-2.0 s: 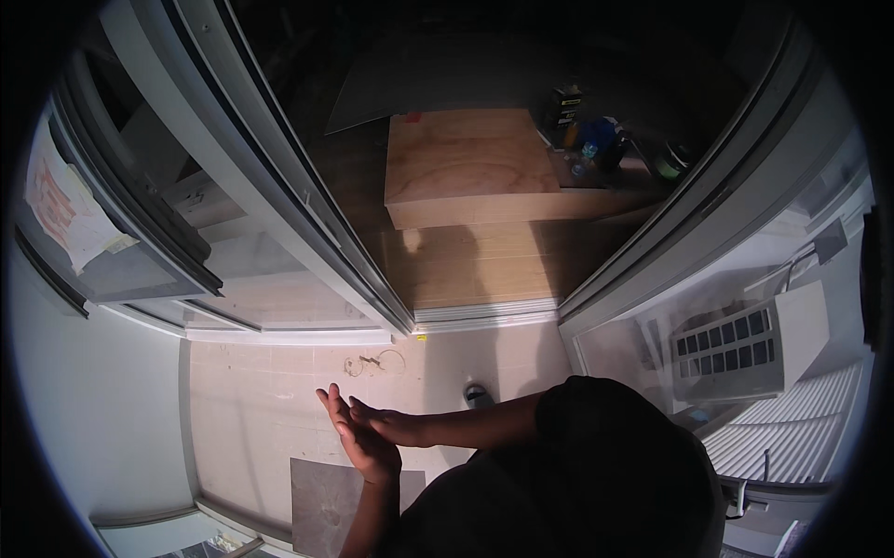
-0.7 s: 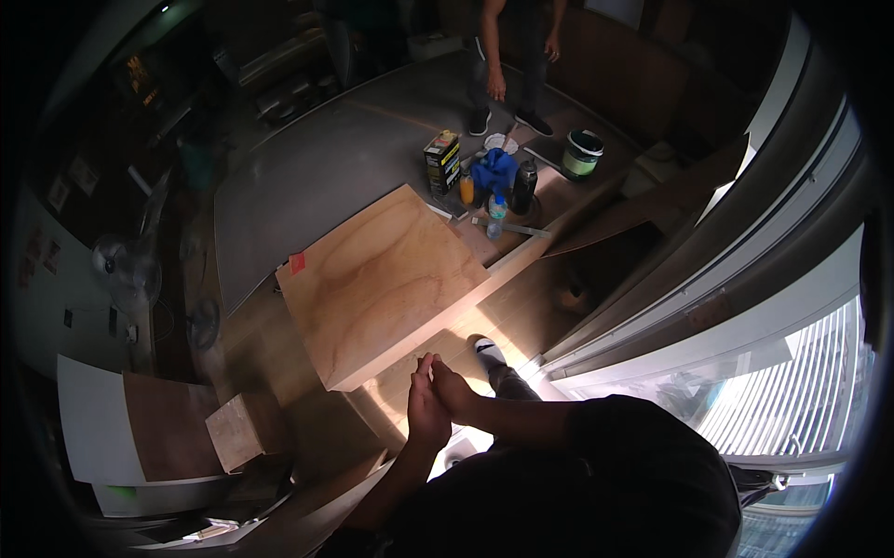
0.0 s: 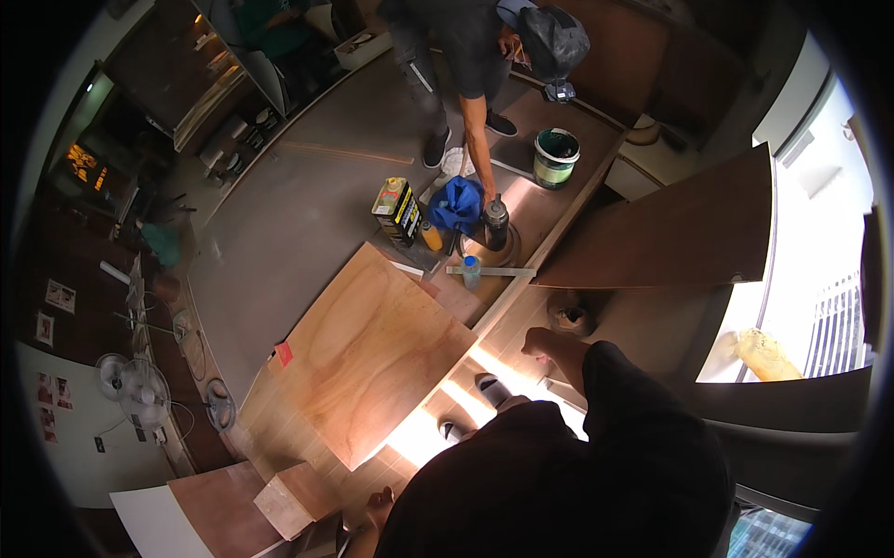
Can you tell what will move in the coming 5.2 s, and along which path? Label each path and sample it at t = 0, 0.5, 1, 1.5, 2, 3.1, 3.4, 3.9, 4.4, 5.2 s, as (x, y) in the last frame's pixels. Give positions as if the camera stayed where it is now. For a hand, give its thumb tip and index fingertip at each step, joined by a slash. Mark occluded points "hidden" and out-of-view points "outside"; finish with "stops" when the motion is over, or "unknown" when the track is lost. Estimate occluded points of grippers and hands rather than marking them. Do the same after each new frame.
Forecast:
left hand: (383, 492)/(386, 501) (386, 505)/(386, 513) (409, 511)/(410, 516) (411, 501)/(410, 504) (427, 501)/(431, 506) (424, 491)/(429, 495) (417, 480)/(423, 485) (407, 475)/(411, 480) (422, 491)/(427, 494) (435, 498)/(435, 502)
right hand: (517, 350)/(531, 354) (515, 284)/(511, 265) (552, 356)/(554, 355) (520, 327)/(532, 330) (531, 337)/(540, 339) (528, 337)/(538, 339) (527, 336)/(538, 340) (539, 341)/(545, 340) (532, 333)/(545, 337) (533, 332)/(539, 332)

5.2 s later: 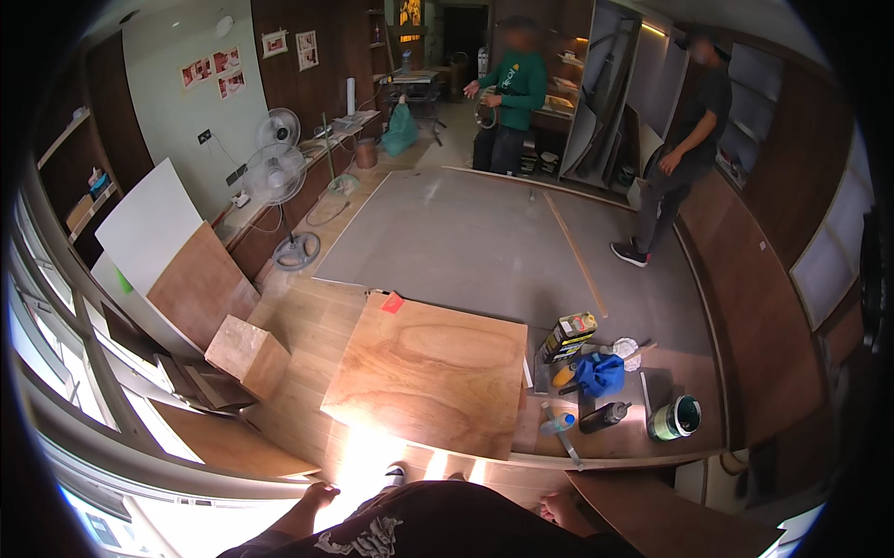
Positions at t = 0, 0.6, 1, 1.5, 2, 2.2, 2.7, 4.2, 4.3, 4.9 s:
left hand: (338, 492)/(332, 493) (342, 496)/(335, 498) (349, 495)/(340, 496) (349, 504)/(341, 506) (336, 502)/(333, 504) (326, 497)/(323, 499) (331, 491)/(328, 491) (354, 443)/(357, 449) (368, 433)/(367, 441) (585, 403)/(582, 396)
right hand: (538, 498)/(540, 503) (533, 499)/(536, 503) (535, 489)/(537, 493) (542, 490)/(543, 494) (534, 503)/(537, 509) (524, 511)/(527, 517) (523, 510)/(526, 515) (570, 441)/(570, 453) (575, 431)/(576, 439) (616, 382)/(616, 385)

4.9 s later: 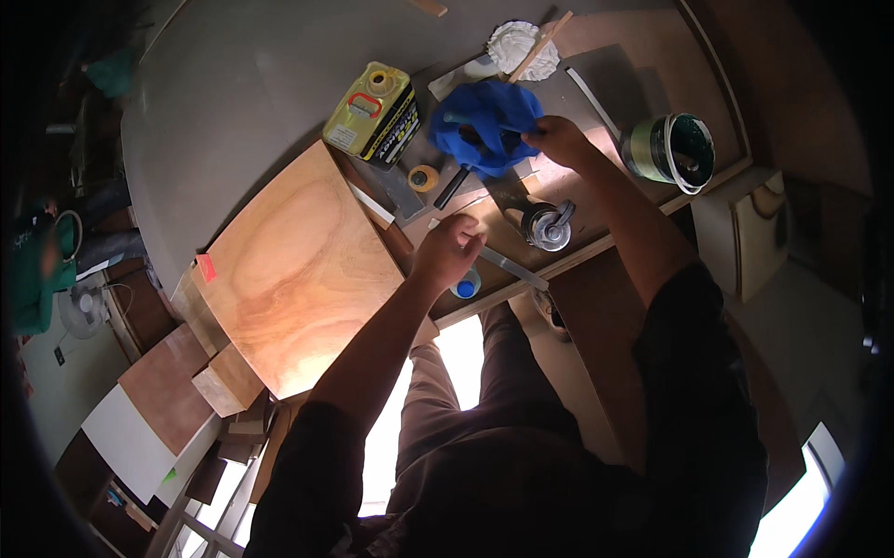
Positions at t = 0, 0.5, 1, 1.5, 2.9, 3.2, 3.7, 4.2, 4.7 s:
red-handled scissors: hidden hidden hidden (462, 104) (462, 104) (470, 125) (461, 105) (443, 111) (368, 138)
black-handled scissors: hidden hidden hidden hidden (522, 124) (523, 120) (528, 125) (520, 102) (527, 85)
left hand: (481, 240)/(470, 223) (479, 171)/(476, 164) (447, 119)/(453, 108) (430, 138)/(428, 115) (474, 145)/(475, 122) (465, 124)/(465, 132) (464, 104)/(461, 105) (442, 112)/(437, 120) (338, 151)/(339, 161)
right hand: (527, 141)/(531, 142) (572, 121)/(567, 123) (519, 116)/(506, 114) (504, 128)/(497, 119) (531, 120)/(532, 123) (538, 128)/(537, 130) (556, 134)/(553, 142) (542, 114)/(546, 123) (585, 103)/(583, 112)

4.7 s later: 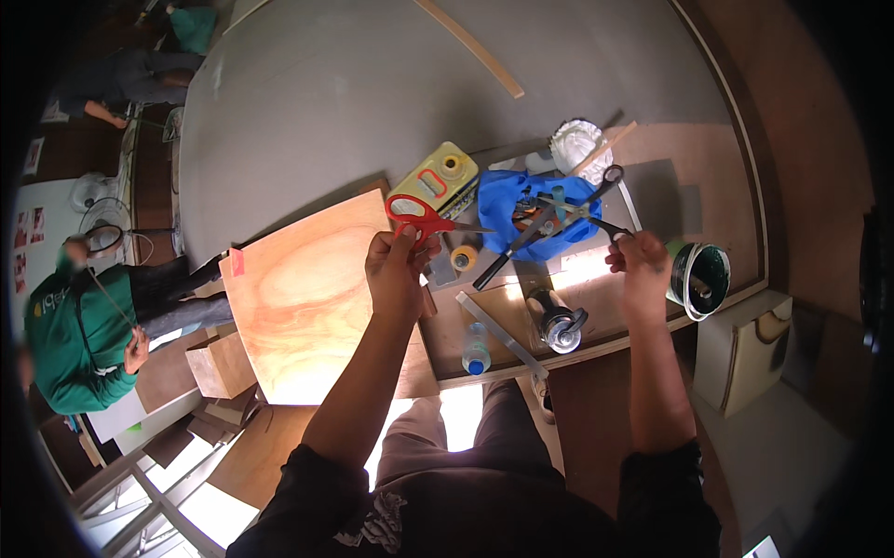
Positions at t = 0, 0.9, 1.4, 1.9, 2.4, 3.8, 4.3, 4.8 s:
red-handled scissors: (436, 225) (231, 378) (186, 389) (147, 427) (132, 428) (195, 482) (187, 487) (162, 504)
black-handled scissors: (583, 211) hidden hidden hidden hidden (105, 460) (113, 465) (102, 492)
left hand: (407, 229)/(406, 237) (185, 388)/(200, 396) (156, 388)/(173, 397) (141, 400)/(160, 408) (134, 404)/(153, 412) (201, 479)/(206, 481) (195, 486)/(200, 489) (199, 499)/(191, 501)
right hand: (626, 240)/(622, 247) (812, 342)/(795, 349) (830, 313)/(814, 306) (802, 224)/(786, 215) (773, 180)/(746, 173) (134, 392)/(137, 393) (136, 404)/(141, 406) (187, 495)/(187, 487)

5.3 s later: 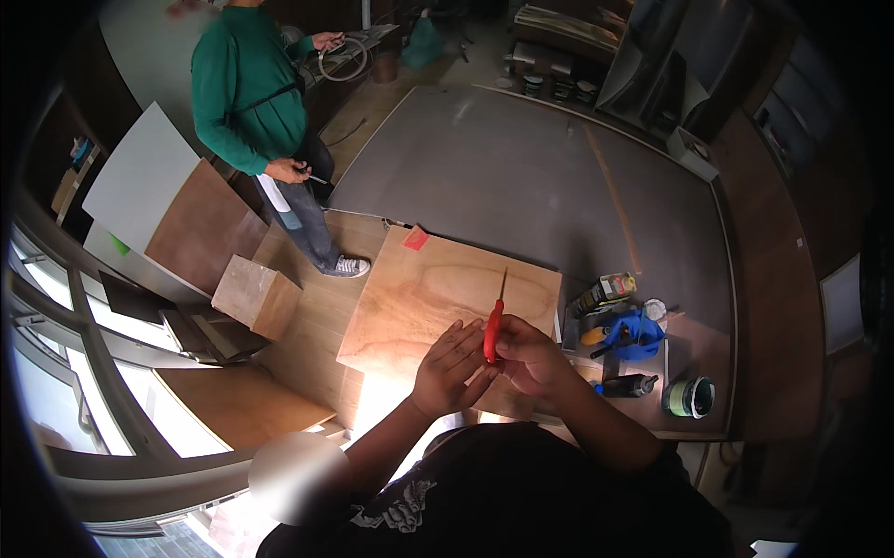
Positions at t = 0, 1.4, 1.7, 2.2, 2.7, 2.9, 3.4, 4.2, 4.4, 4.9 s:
red-handled scissors: (496, 319) (647, 336) (636, 333) (628, 335) stops
left hand: (492, 368)/(491, 347) (412, 502)/(407, 510) (411, 510)/(405, 521) (436, 497)/(437, 510) (380, 454)/(379, 459) (396, 448)/(397, 436) (393, 553)/(458, 530) (326, 409)/(333, 406) (341, 419)/(341, 418) (375, 512)/(375, 518)
right hand: (499, 340)/(485, 324) (640, 336)/(637, 340) (633, 331)/(629, 338) (656, 389)/(656, 389) (582, 455)/(576, 459) (570, 466)/(567, 468) (572, 471)/(569, 476) (553, 485)/(552, 488) (555, 472)/(554, 477) (561, 452)/(561, 455)

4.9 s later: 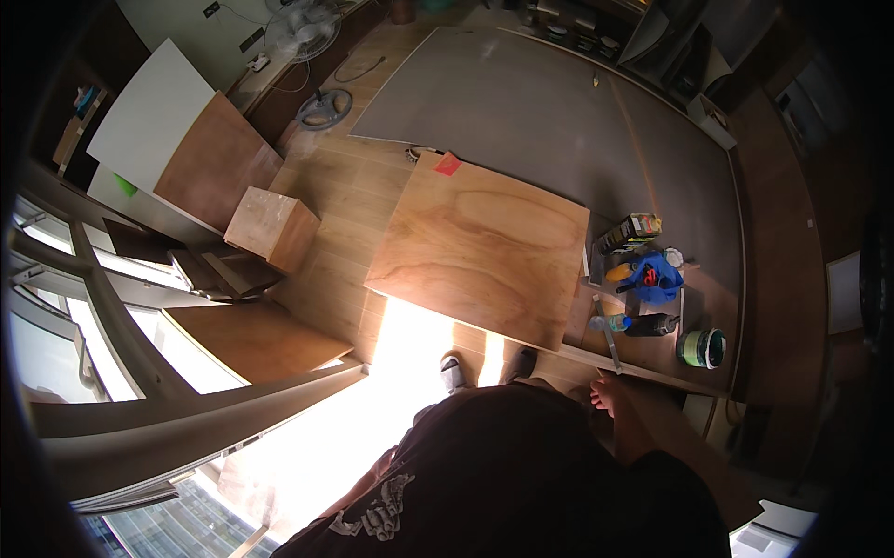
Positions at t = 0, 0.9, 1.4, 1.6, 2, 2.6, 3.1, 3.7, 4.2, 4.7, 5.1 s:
yellow and black adhesive can: (630, 233) (630, 233) (630, 233) (630, 233) (622, 240) (605, 227) (584, 211) (429, 267) (425, 282) (482, 305) (585, 353)
left hand: (403, 448)/(401, 455) (388, 438)/(385, 441) (371, 418)/(366, 421) (395, 437)/(391, 439) (419, 494)/(414, 502) (405, 479)/(401, 487) (377, 401)/(375, 405) (357, 394)/(359, 401) (376, 436)/(382, 444) (351, 431)/(351, 435) (337, 413)/(334, 417)
right hand: (591, 383)/(590, 387) (586, 387)/(585, 392) (618, 299)/(622, 292) (630, 260)/(635, 244) (637, 254)/(630, 220) (639, 229)/(636, 211) (609, 218)/(610, 180) (469, 261)/(444, 220) (456, 279)/(432, 229) (504, 323)/(503, 280) (589, 372)/(582, 339)

